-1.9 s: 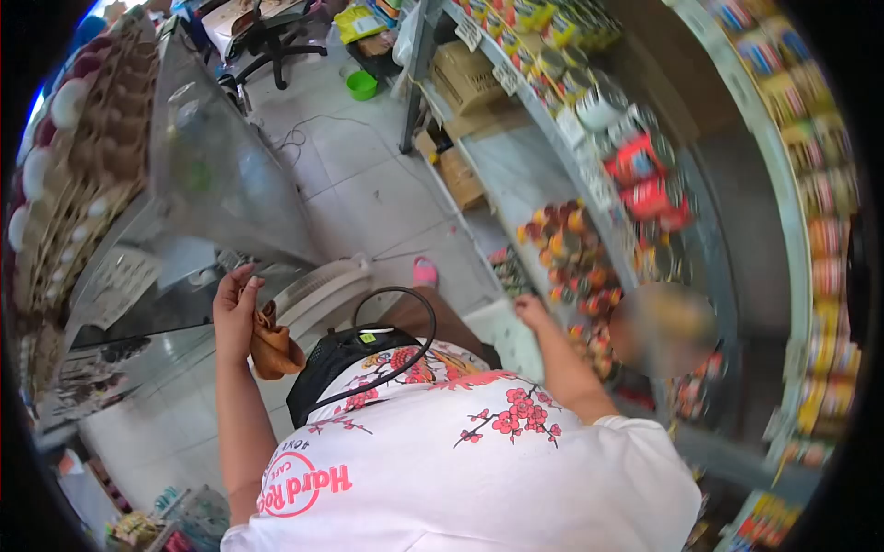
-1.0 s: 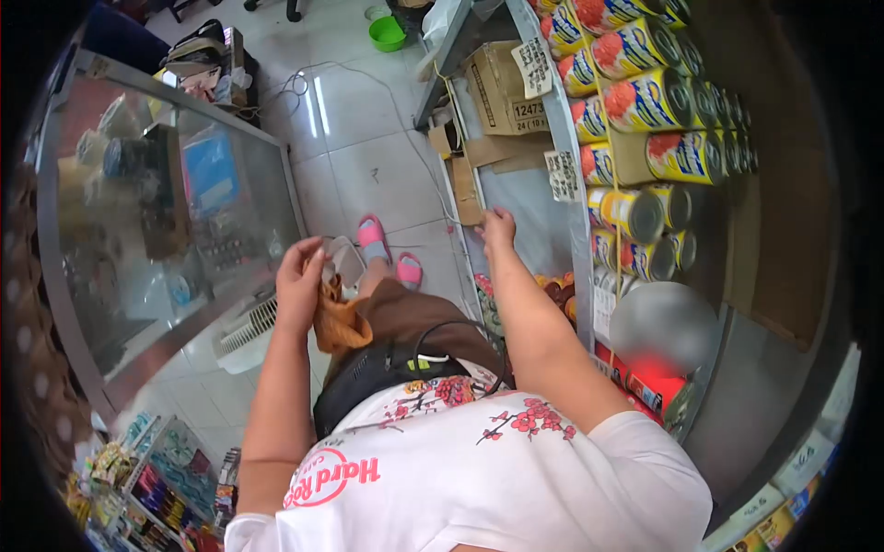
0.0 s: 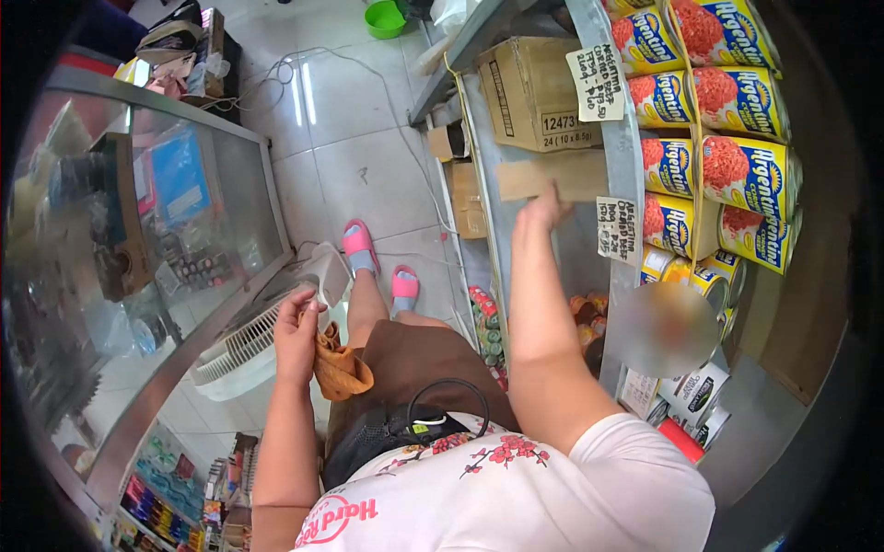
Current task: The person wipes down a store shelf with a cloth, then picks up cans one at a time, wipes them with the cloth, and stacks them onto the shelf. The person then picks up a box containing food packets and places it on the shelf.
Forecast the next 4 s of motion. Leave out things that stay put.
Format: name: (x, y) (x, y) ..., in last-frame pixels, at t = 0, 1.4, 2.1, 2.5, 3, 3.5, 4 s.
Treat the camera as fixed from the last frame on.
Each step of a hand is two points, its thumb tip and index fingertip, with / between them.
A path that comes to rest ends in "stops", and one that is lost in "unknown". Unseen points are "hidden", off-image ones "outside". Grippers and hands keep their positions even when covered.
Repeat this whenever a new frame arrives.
orange cloth: (340, 367) (465, 215) (506, 196) (508, 193) (528, 232) (585, 293) (525, 274)
flat cardboard strip: (550, 178) (467, 240) hidden hidden hidden hidden hidden
left hand: (312, 303)/(310, 290) (355, 366)/(350, 363) (383, 355)/(380, 351) (360, 331)/(363, 332) (337, 325)/(351, 325) (317, 363)/(328, 329) (392, 255)/(399, 241)
right hand: (551, 175)/(562, 178) (479, 196)/(468, 188) (523, 180)/(510, 169) (531, 186)/(528, 174) (552, 235)/(557, 222) (596, 303)/(612, 295) (519, 290)/(518, 279)

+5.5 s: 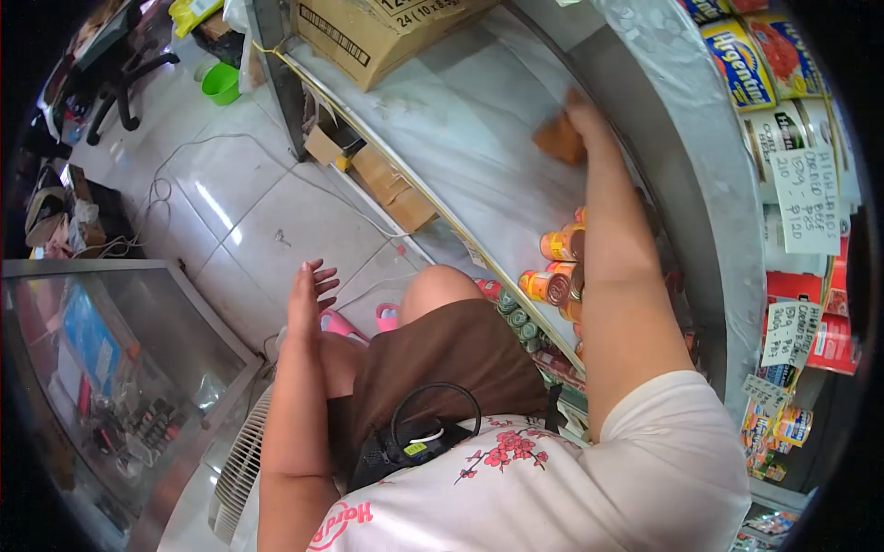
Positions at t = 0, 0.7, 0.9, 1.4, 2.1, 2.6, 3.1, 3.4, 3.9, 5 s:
orange cloth: (559, 138) (544, 93) (551, 94) (444, 79) (508, 103) (507, 101) (410, 73) (499, 46) (447, 35) (306, 50)
printed cardboard box: (387, 33) (387, 33) (387, 33) (387, 33) (387, 33) (391, 0) outside outside outside outside
left hand: (305, 263)/(321, 261) (301, 264)/(318, 264) (305, 260)/(321, 260) (310, 261)/(325, 260) (342, 68)/(363, 85) (325, 55)/(355, 66) (337, 3)/(367, 27) outside/(374, 8) outside outside
right hand: (567, 98)/(570, 92) (530, 61)/(537, 54) (536, 80)/(544, 74) (451, 51)/(462, 46) (471, 106)/(490, 91) (471, 109)/(492, 88) (374, 73)/(379, 56) (491, 47)/(491, 38) (400, 15)/outside (334, 54)/(321, 42)

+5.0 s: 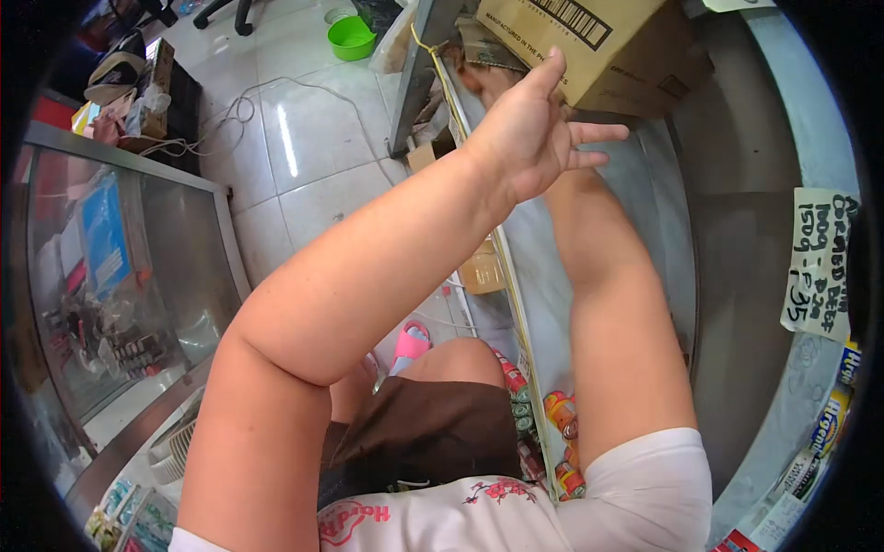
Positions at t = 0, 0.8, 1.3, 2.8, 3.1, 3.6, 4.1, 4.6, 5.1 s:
orange cloth: (467, 69) (568, 161) (591, 126) (662, 276) (529, 154) (551, 282) (501, 118) (490, 95) (674, 254)
printed cardboard box: (601, 52) (634, 89) (636, 101) (565, 119) (589, 129) stops
left hand: (560, 49)/(598, 82) (562, 21)/(612, 73) (568, 20)/(622, 76) (524, 74)/(546, 94) (473, 86)/(496, 89) (334, 312)/(344, 295) (345, 310)/(346, 289) (358, 315)/(357, 291) (348, 332)/(351, 307)
right hand: (494, 91)/(487, 70) (554, 146)/(548, 126) (542, 97)/(546, 79) (654, 258)/(667, 249) (544, 164)/(540, 141) (540, 307)/(521, 278) (478, 131)/(462, 110) (523, 61)/(522, 22) (700, 251)/(704, 225)

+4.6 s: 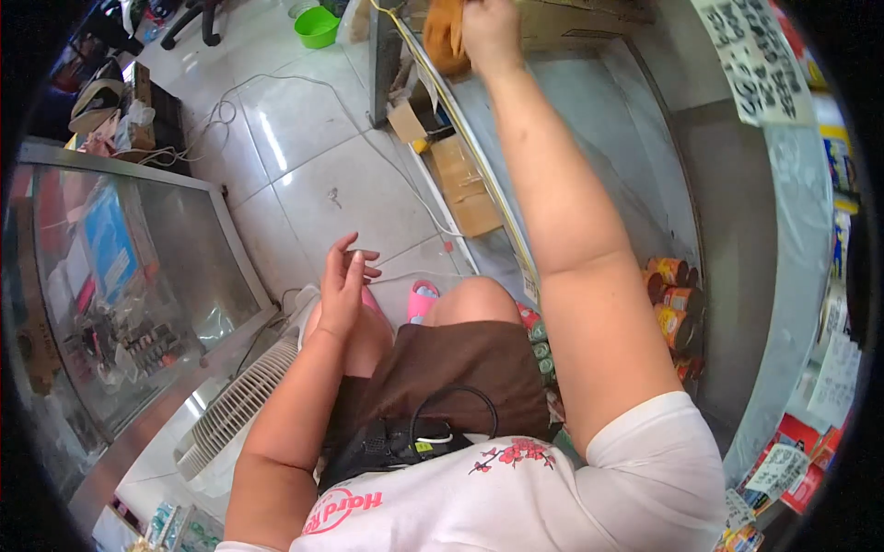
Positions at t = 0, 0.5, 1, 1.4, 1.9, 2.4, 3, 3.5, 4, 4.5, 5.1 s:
orange cloth: (446, 34) (652, 152) (449, 71) (361, 114) (354, 316) (347, 291) (381, 350) (377, 323) (389, 305) (390, 299) (384, 316)
yellow-orange can: (674, 328) (674, 328) (674, 328) (674, 328) (674, 328) (667, 323) (417, 350) (421, 280) (410, 321) (432, 331) (429, 326)
left hand: (359, 255)/(356, 235) (351, 272)/(352, 250) (349, 275)/(349, 254) (336, 272)/(327, 247) (360, 310)/(370, 267) (355, 269)/(368, 263) (392, 309)/(415, 293) (366, 287)/(396, 286) (381, 288)/(396, 265) (402, 278)/(420, 262) (391, 292)/(407, 274)
right hand: (469, 1)/outside (676, 143)/(675, 121) (462, 82)/(459, 75) (392, 119)/(381, 84) (467, 372)/(452, 329) (667, 321)/(692, 302) (415, 359)/(432, 313) (401, 307)/(443, 243) (402, 343)/(406, 291) (421, 343)/(454, 297) (417, 346)/(453, 303)

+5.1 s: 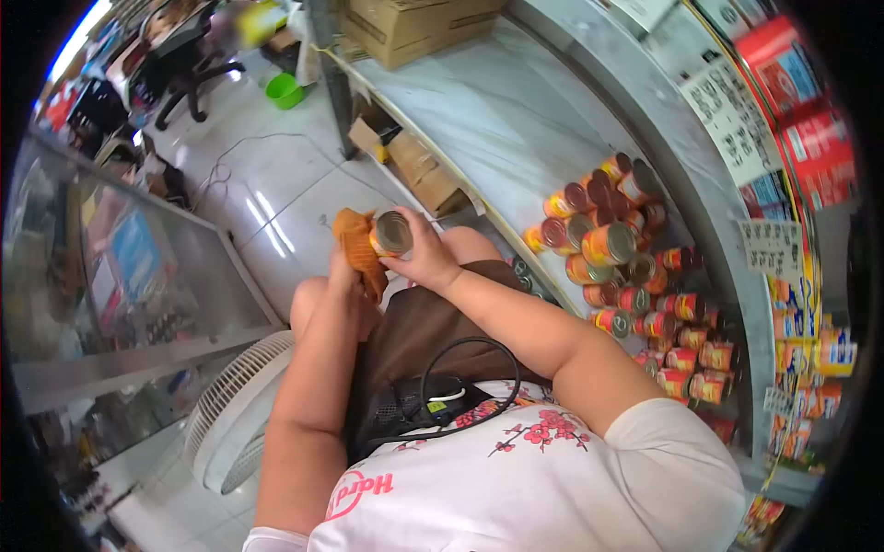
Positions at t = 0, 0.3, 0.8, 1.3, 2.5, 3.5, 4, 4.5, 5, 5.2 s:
orange cloth: (358, 248) (353, 241) (360, 229) (363, 235) (354, 234) (363, 228) (363, 229) (365, 234) (389, 217) (355, 200)
yellow-orange can: (389, 235) (407, 155) (405, 85) stops
yellow-orange can: (638, 182) (638, 182) (638, 182) hidden (497, 115) (434, 78) stops
yellow-orange can: (609, 244) (609, 244) (609, 244) (609, 244) (609, 244) (609, 244) (609, 244) (609, 243) (493, 196) (388, 189)
left hand: (358, 222)/(371, 212) (347, 219)/(357, 211) (361, 213)/(359, 202) (359, 213)/(364, 203) (348, 211)/(357, 203) (361, 212)/(366, 202) (358, 206)/(371, 201) (363, 214)/(370, 202) (372, 179)/(409, 166) (359, 180)/(379, 164)
right hand: (385, 258)/(400, 205) (401, 172)/(429, 126) (397, 100)/(414, 61) (492, 97)/(503, 62) (519, 123)/(492, 101) (425, 77)/(430, 53) (504, 91)/(503, 67) (625, 239)/(624, 200) (503, 226)/(513, 163) (380, 220)/(398, 150)

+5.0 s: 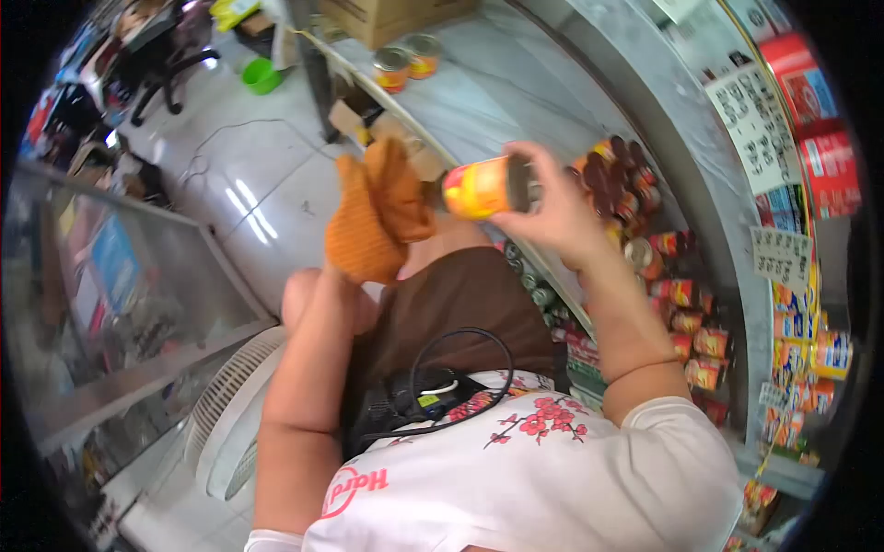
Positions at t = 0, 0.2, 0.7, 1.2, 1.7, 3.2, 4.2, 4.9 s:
orange cloth: (376, 210) (338, 193) (339, 190) (331, 215) (350, 205) (398, 204) (347, 202) (356, 218)
yellow-orange can: (489, 186) (375, 181) (363, 201) (467, 52) (447, 43) stops
yellow-orange can: (586, 252) (586, 252) (586, 252) hidden hidden (574, 239) (410, 128) (407, 33)
left hand: (356, 170)/(395, 154) (342, 172)/(362, 153) (334, 174)/(344, 160) (318, 197)/(329, 189) (346, 188)/(348, 187) (363, 182)/(402, 161) (348, 195)/(349, 176) (360, 199)/(360, 185)
right hand: (501, 220)/(511, 151) (366, 215)/(383, 138) (359, 206)/(339, 136) (453, 48)/(485, 30) (441, 34)/(461, 31) (571, 265)/(585, 198) (396, 145)/(429, 89) (388, 51)/(433, 14)

